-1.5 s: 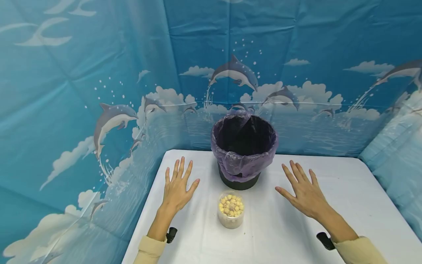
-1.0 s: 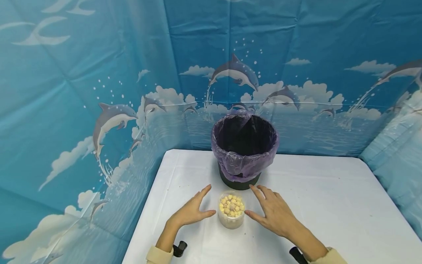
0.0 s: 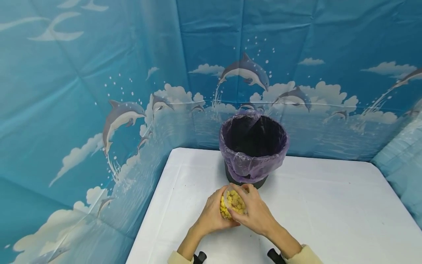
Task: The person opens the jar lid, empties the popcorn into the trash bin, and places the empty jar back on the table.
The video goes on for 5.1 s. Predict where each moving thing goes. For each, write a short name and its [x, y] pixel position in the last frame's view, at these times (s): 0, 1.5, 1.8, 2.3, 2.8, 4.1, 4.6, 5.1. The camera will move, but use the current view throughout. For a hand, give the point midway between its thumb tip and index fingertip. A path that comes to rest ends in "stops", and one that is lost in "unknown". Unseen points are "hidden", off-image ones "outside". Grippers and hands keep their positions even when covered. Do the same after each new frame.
clear plastic jar: [229, 210] [224, 221] [225, 220] [224, 219] [226, 218] [224, 221] stops
clear round jar lid: [236, 199] [241, 214] [241, 210] [238, 210] [237, 206] [240, 210] [237, 208] [246, 209]
yellow popcorn: [229, 206] [226, 218] [228, 216] [226, 214] [230, 215] [227, 216] stops
left hand: [240, 204] [242, 217] [243, 214] [241, 212] [243, 212] [241, 214] [241, 214] [237, 215]
right hand: [236, 197] [236, 214] [240, 203] [236, 205] [238, 194] [236, 204] [234, 204] [244, 208]

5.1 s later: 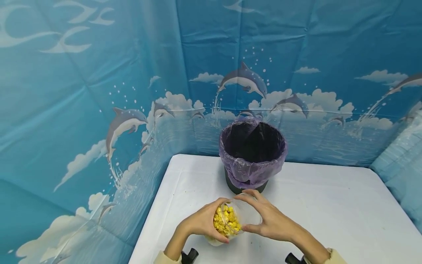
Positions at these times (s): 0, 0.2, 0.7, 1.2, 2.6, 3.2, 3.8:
clear plastic jar: [223, 223] [222, 220] [219, 221] [216, 220] [204, 223] [201, 153] [217, 130]
clear round jar lid: [246, 213] [258, 210] [284, 213] [287, 219] [291, 221] stops
yellow popcorn: [226, 221] [223, 218] [219, 218] [216, 218] [204, 222] [200, 153] [217, 131]
left hand: [237, 220] [233, 218] [229, 218] [226, 218] [213, 219] [208, 153] [229, 131]
right hand: [244, 213] [255, 209] [283, 211] [286, 216] [276, 135] stops

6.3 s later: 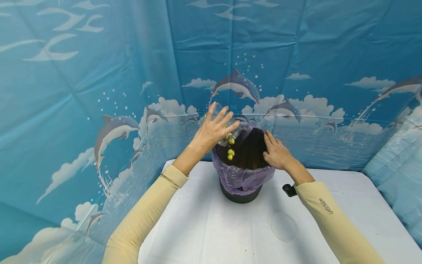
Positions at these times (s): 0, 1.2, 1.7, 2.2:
clear plastic jar: [223, 128] [224, 129] [219, 130] [206, 143]
left hand: [236, 127] [238, 129] [229, 131] [212, 144]

